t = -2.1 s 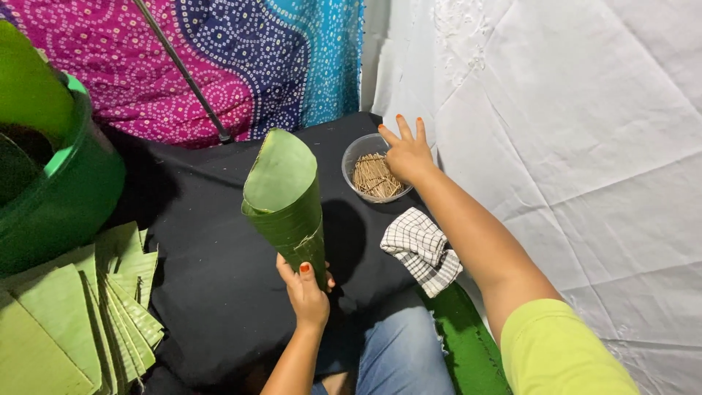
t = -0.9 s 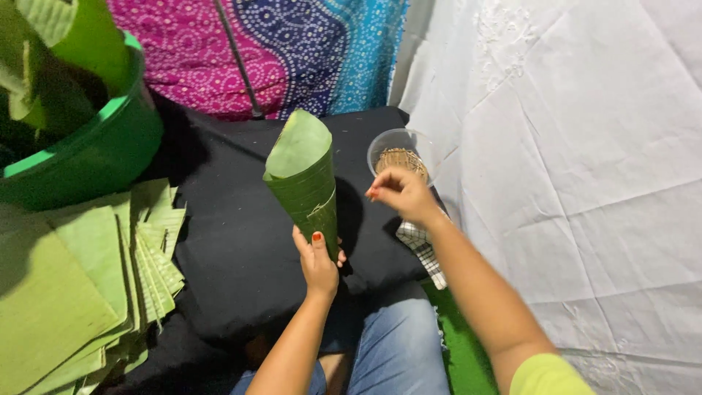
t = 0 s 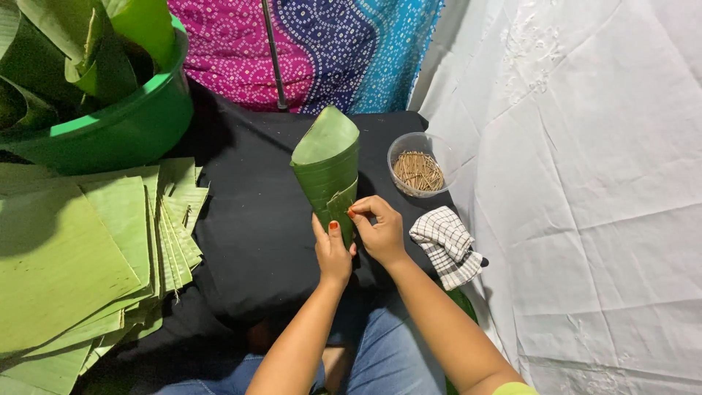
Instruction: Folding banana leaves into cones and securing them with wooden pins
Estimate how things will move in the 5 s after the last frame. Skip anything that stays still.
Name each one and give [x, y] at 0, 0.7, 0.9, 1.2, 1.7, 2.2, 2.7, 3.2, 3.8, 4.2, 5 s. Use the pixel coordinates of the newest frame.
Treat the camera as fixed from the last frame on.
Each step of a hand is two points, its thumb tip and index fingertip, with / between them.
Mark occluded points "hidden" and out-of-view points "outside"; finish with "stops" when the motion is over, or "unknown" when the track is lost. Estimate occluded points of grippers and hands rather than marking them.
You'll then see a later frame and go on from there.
rolled banana leaf cone: [329, 177] [327, 176] [330, 175] [333, 175] [340, 176] [337, 177] [313, 162] hidden outside outside outside
green plastic basin of leaf cones: [90, 115] [90, 115] [90, 115] [90, 115] [90, 115] [90, 115] [90, 115] [90, 115] [90, 115] [90, 115] [133, 146]
left hand: [329, 222]/[320, 203] [331, 221]/[320, 202] [331, 219]/[321, 201] [332, 217]/[325, 201] [339, 220]/[333, 199] [340, 221]/[335, 202] [356, 223]/[334, 203] [136, 139]/outside outside outside [107, 173]/[99, 172]
right hand: [350, 210]/[353, 213] [345, 214]/[343, 212] [351, 210]/[355, 209] [355, 207]/[354, 211] [353, 214]/[355, 216] [350, 216]/[352, 209] [322, 215]/[343, 162] [131, 126]/outside [54, 54]/outside [103, 92]/[79, 39] [218, 113]/[226, 108]

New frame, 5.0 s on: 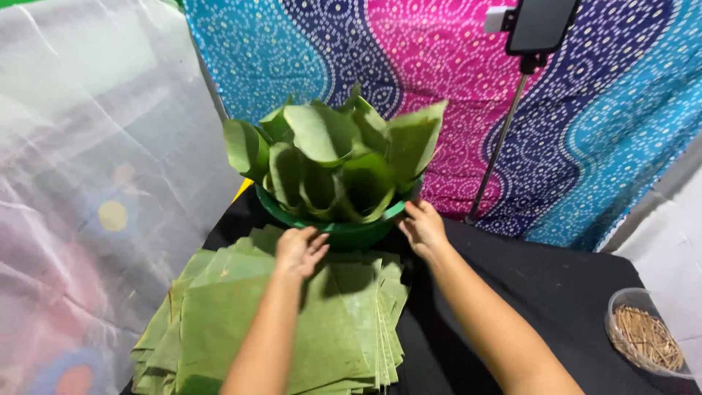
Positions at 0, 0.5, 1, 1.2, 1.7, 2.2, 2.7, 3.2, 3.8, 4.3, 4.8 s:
green plastic basin of leaf cones: [342, 217] [333, 217] [337, 201] stops
rectangular banana leaf sheet: [252, 335] [252, 335] [252, 335] [261, 330] [262, 327] [458, 332] [542, 353] [523, 350] [517, 343] stops
white checkered cloth: outside outside outside outside outside outside outside [583, 360] [604, 382] [482, 323] [492, 307]
left hand: [312, 231]/[305, 228] [336, 228]/[335, 230] [242, 305]/[229, 291] [212, 335]/[195, 327] [211, 366]/[196, 360] [373, 352]/[370, 323] [431, 368]/[440, 370] [434, 369]/[432, 356] [438, 370]/[430, 365] stops
right hand: [405, 201]/[410, 196] [403, 217]/[400, 208] [369, 277]/[370, 256] [343, 309]/[354, 299] [339, 319]/[348, 318] [524, 349]/[532, 349] outside/[643, 381] [557, 371]/[538, 342] outside/[571, 370] [470, 339]/[453, 316] [478, 319]/[463, 297]

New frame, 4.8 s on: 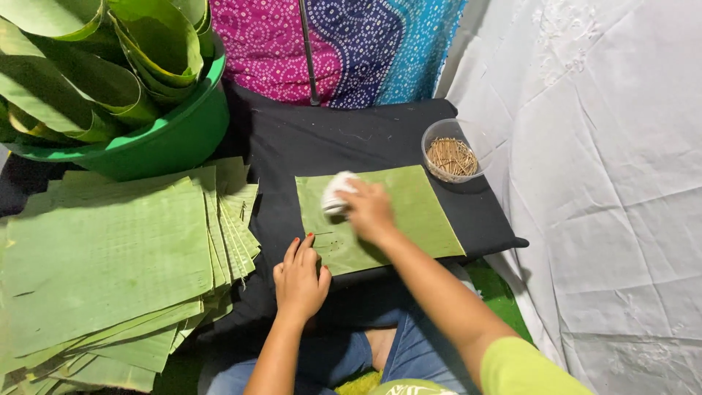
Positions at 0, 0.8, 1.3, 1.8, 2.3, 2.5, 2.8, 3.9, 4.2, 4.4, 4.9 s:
rectangular banana leaf sheet: [378, 217] [375, 216] [372, 223] [358, 239] [375, 242] [365, 239] [364, 244] [371, 231] [364, 232] stops
white checkered cloth: [340, 193] [361, 234] [481, 217] [522, 231] [522, 231] [522, 231] [522, 231] [340, 263] [428, 224] [378, 216] [388, 185]
left hand: [322, 268]/[317, 264] [323, 269]/[314, 261] [335, 289]/[315, 273] [319, 297]/[324, 278] [286, 221]/[290, 224] [292, 214]/[291, 216] [298, 239]/[286, 225] [304, 283]/[302, 272] stops
right hand: [355, 209]/[337, 195] [356, 247]/[343, 234] [477, 229]/[473, 207] [453, 263]/[442, 256] [441, 179]/[442, 175] [422, 173]/[422, 167] [443, 201]/[444, 187] [347, 271]/[331, 259] [436, 236]/[426, 218] [386, 228]/[379, 213] [393, 198]/[384, 183]

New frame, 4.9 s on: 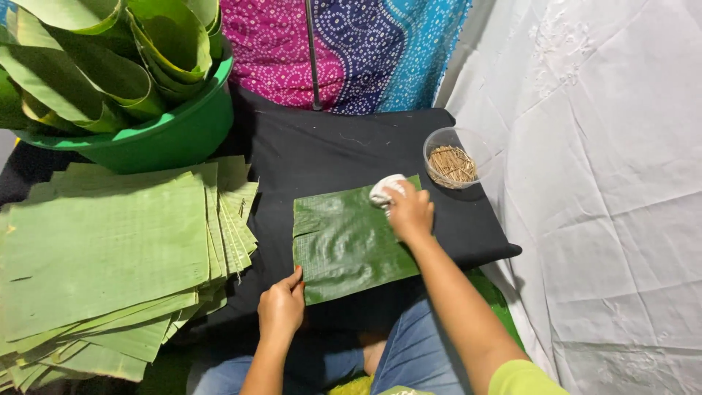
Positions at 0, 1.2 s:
white checkered cloth: [388, 191] [477, 220]
left hand: [300, 285]/[299, 276] [333, 293]/[300, 272]
right hand: [393, 207]/[385, 191] [472, 235]/[468, 218]

